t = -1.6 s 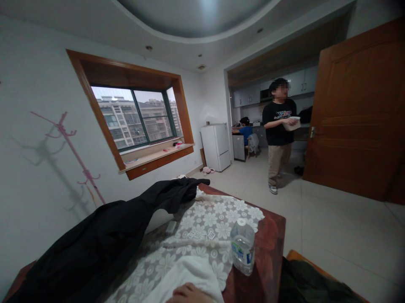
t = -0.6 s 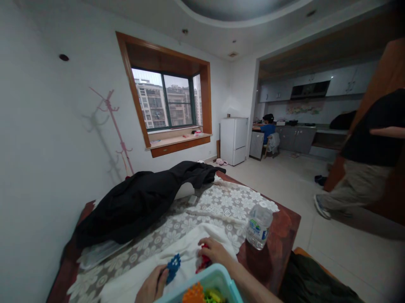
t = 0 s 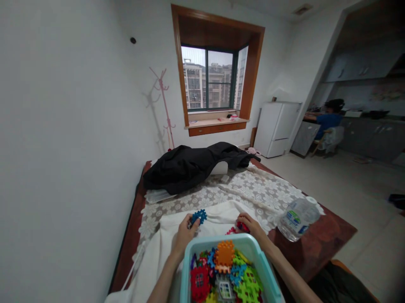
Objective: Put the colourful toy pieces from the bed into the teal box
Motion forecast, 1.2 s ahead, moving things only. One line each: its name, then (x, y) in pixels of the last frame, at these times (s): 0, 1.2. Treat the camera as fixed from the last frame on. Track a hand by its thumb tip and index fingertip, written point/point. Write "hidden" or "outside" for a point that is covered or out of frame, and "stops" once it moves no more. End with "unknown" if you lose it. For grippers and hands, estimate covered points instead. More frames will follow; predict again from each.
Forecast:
blue toy piece: (198, 218) (229, 267)
left hand: (200, 220)/(198, 223) (224, 266)/(230, 256)
right hand: (235, 230)/(234, 225) (237, 237)/(234, 234)

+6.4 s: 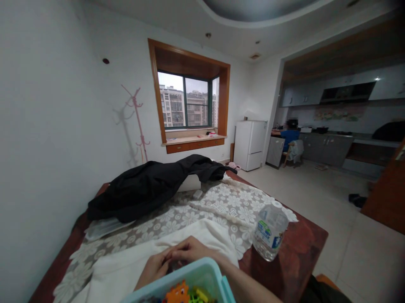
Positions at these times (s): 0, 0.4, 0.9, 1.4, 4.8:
teal plastic box: (187, 286) (187, 286) outside outside (168, 274)
left hand: (178, 258)/(181, 262) (172, 254)/(172, 242) (160, 242)/(164, 237) (141, 252)/(161, 243) unknown
right hand: (171, 261)/(166, 264) (193, 239)/(174, 253) (197, 266)/(178, 269) (193, 244)/(184, 241) (192, 235)/(185, 250)

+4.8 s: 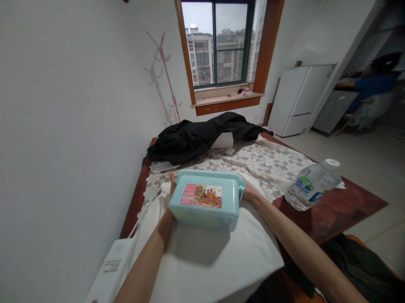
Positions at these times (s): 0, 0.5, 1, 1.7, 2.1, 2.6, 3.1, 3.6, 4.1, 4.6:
teal plastic box: (206, 199) (205, 198) (205, 189) (208, 181) (207, 179) (207, 179) (208, 177) (208, 175) stops
right hand: (226, 177)/(219, 186) (229, 170)/(217, 182) (234, 166)/(226, 174) (228, 172)/(229, 174) (228, 173)/(225, 172) (232, 169)/(226, 168) (232, 168)/(226, 167) (232, 168)/(227, 165) (238, 168)/(232, 165) (216, 196)/(213, 205)

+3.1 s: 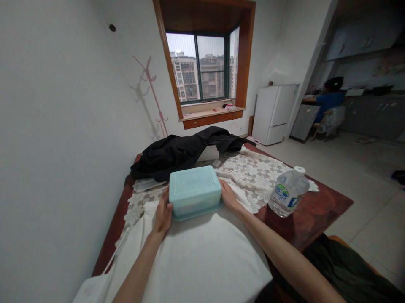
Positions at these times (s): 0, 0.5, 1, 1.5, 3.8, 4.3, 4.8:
teal plastic box: (195, 193) (195, 191) (195, 190) (193, 189) hidden hidden (200, 249)
left hand: (171, 204)/(171, 186) (184, 200)/(177, 188) (181, 198)/(177, 192) (178, 197)/(177, 194) unknown
right hand: (219, 181)/(213, 180) (219, 181)/(214, 178) (224, 181)/(218, 178) (202, 212)/(201, 223) (204, 199)/(187, 214) unknown

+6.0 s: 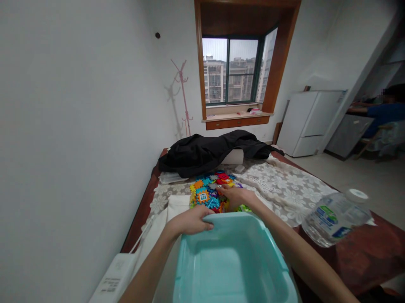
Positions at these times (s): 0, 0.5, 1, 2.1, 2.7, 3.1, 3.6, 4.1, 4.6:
teal plastic box: (232, 259) (234, 265) (237, 272) (236, 266) (237, 267) stops
handful of green, orange and red toy pieces: (227, 203) (228, 190) (233, 228) (232, 267) stops
handful of red, yellow and blue toy pieces: hidden hidden hidden (224, 194) (224, 194) (224, 192) (227, 186) (231, 191) (229, 260)
right hand: (230, 214)/(214, 191) (221, 188)/(219, 184) (231, 231)/(216, 221) (227, 209)/(219, 190) (228, 214)/(218, 188) (230, 201)/(224, 190) (232, 192)/(225, 184) (227, 206)/(218, 189) (235, 272)/(220, 263)

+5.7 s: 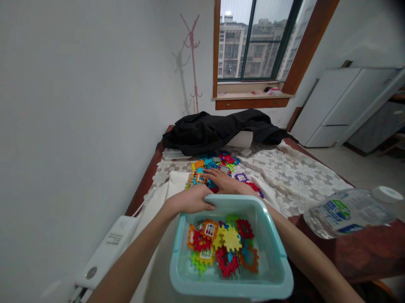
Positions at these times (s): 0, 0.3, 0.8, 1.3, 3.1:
handful of turquoise, blue and red toy pieces: (208, 179) (206, 179) (205, 177) (207, 176) (214, 239)
right hand: (208, 197)/(200, 177) (211, 198)/(201, 175) (209, 185)/(205, 178) (213, 180)/(207, 171) (224, 185)/(211, 179)

